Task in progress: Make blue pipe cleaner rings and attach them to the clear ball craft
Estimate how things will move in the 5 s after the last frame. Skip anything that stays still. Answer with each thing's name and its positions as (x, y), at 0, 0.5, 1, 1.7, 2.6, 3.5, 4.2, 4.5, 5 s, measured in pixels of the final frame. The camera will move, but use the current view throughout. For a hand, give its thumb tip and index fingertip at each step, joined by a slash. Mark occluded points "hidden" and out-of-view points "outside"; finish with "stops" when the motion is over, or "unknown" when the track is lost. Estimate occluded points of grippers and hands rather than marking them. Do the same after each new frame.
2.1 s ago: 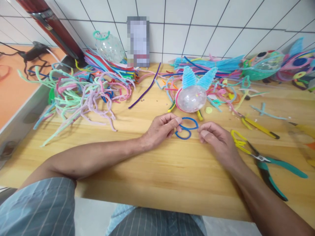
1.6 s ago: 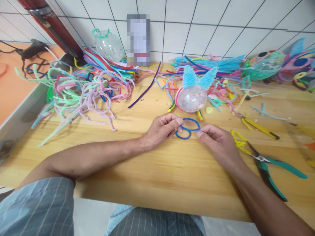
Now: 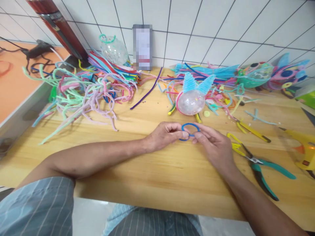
blue pipe cleaner ring: (190, 129) (191, 132) (189, 133) (190, 134) (191, 131) (193, 137) (193, 136) stops
left hand: (192, 135)/(188, 137) (188, 128)/(182, 136) (191, 129)/(178, 141) (189, 127)/(179, 140) (189, 130)/(185, 134) (190, 148)/(197, 130) (191, 145)/(196, 125) (189, 138)/(195, 127) (189, 138)/(195, 128)
right hand: (195, 133)/(193, 124) (194, 136)/(191, 126) (193, 137)/(186, 131) (195, 137)/(189, 128) (199, 133)/(200, 137) (201, 137)/(202, 140) stops

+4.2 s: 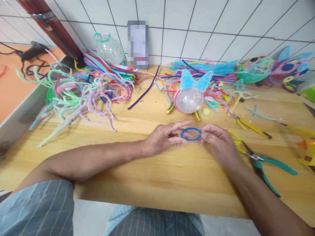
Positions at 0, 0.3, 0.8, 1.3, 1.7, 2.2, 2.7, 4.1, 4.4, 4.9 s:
blue pipe cleaner ring: (191, 134) (193, 133) (193, 132) (190, 130) (188, 134) (188, 141) (188, 151) (191, 157) (191, 156) (190, 154)
left hand: (189, 144)/(194, 123) (187, 136)/(194, 125) (187, 137)/(193, 126) (189, 143)/(189, 119) (189, 129)/(191, 132) (194, 152)/(193, 150) (190, 172)/(195, 166) (192, 179)/(196, 173) (197, 181)/(197, 173) (200, 153)/(197, 164)
right hand: (201, 134)/(201, 138) (202, 133)/(203, 137) (201, 134)/(202, 138) (200, 133)/(202, 138) (198, 136)/(198, 140) (195, 140)/(199, 143) (193, 146)/(196, 148) (196, 151)/(195, 151) (196, 150)/(195, 151) (196, 146)/(196, 149)

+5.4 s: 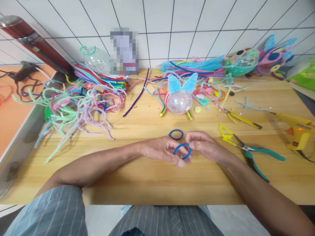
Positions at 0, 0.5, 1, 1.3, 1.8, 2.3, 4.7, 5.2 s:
blue pipe cleaner ring: (183, 151) (183, 150) (183, 147) (185, 148) (181, 150) (184, 144) (186, 106) (185, 105)
left hand: (187, 168)/(190, 164) (184, 170)/(186, 166) (182, 161)/(185, 164) (183, 168)/(185, 149) (183, 141)/(181, 149) (185, 155)/(181, 156) (184, 108)/(176, 86) (179, 107)/(177, 88)
right hand: (187, 145)/(189, 147) (189, 145)/(190, 146) (189, 143)/(191, 144) (190, 142)/(192, 144) (187, 144)/(189, 146) (189, 139)/(191, 142) (191, 105)/(193, 109) (193, 105)/(195, 103)

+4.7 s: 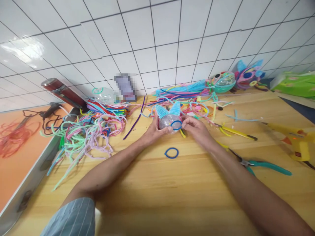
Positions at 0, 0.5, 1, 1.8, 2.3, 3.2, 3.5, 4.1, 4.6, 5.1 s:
left hand: (173, 128)/(166, 109) (169, 128)/(167, 111) (170, 129)/(170, 113) (170, 131)/(168, 112) (171, 130)/(169, 112) (173, 129)/(170, 113) (173, 128)/(171, 115) (174, 129)/(170, 113) (171, 129)/(170, 112) (167, 134)/(168, 116)
right hand: (180, 125)/(183, 127) (180, 125)/(183, 122) (183, 125)/(185, 123) (183, 126)/(185, 123) (183, 125)/(183, 119) (184, 126)/(185, 124) (184, 126)/(184, 125) (183, 126)/(183, 124) (182, 126)/(186, 121) (184, 130)/(186, 123)

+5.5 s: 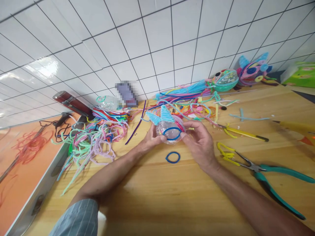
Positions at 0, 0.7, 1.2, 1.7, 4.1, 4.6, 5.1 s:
left hand: (165, 138)/(167, 119) (170, 136)/(167, 116) (171, 136)/(167, 116) (172, 137)/(168, 115) (173, 133)/(165, 120) stops

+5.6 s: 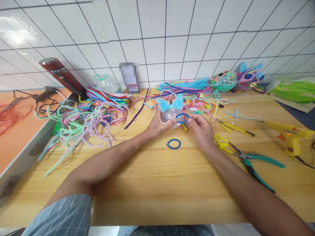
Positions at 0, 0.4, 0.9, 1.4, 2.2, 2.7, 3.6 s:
blue pipe cleaner ring: (182, 119) (182, 119) (183, 119) (199, 126) stops
yellow hot glue gun: (289, 133) (289, 133) (289, 133) (289, 133) (287, 130) (216, 125) (211, 126)
right hand: (187, 119)/(186, 118) (186, 119)/(186, 120) (188, 118)/(188, 119) (203, 120)/(200, 116) (270, 133)/(283, 138) (208, 130)/(204, 129) (203, 130)/(198, 131)

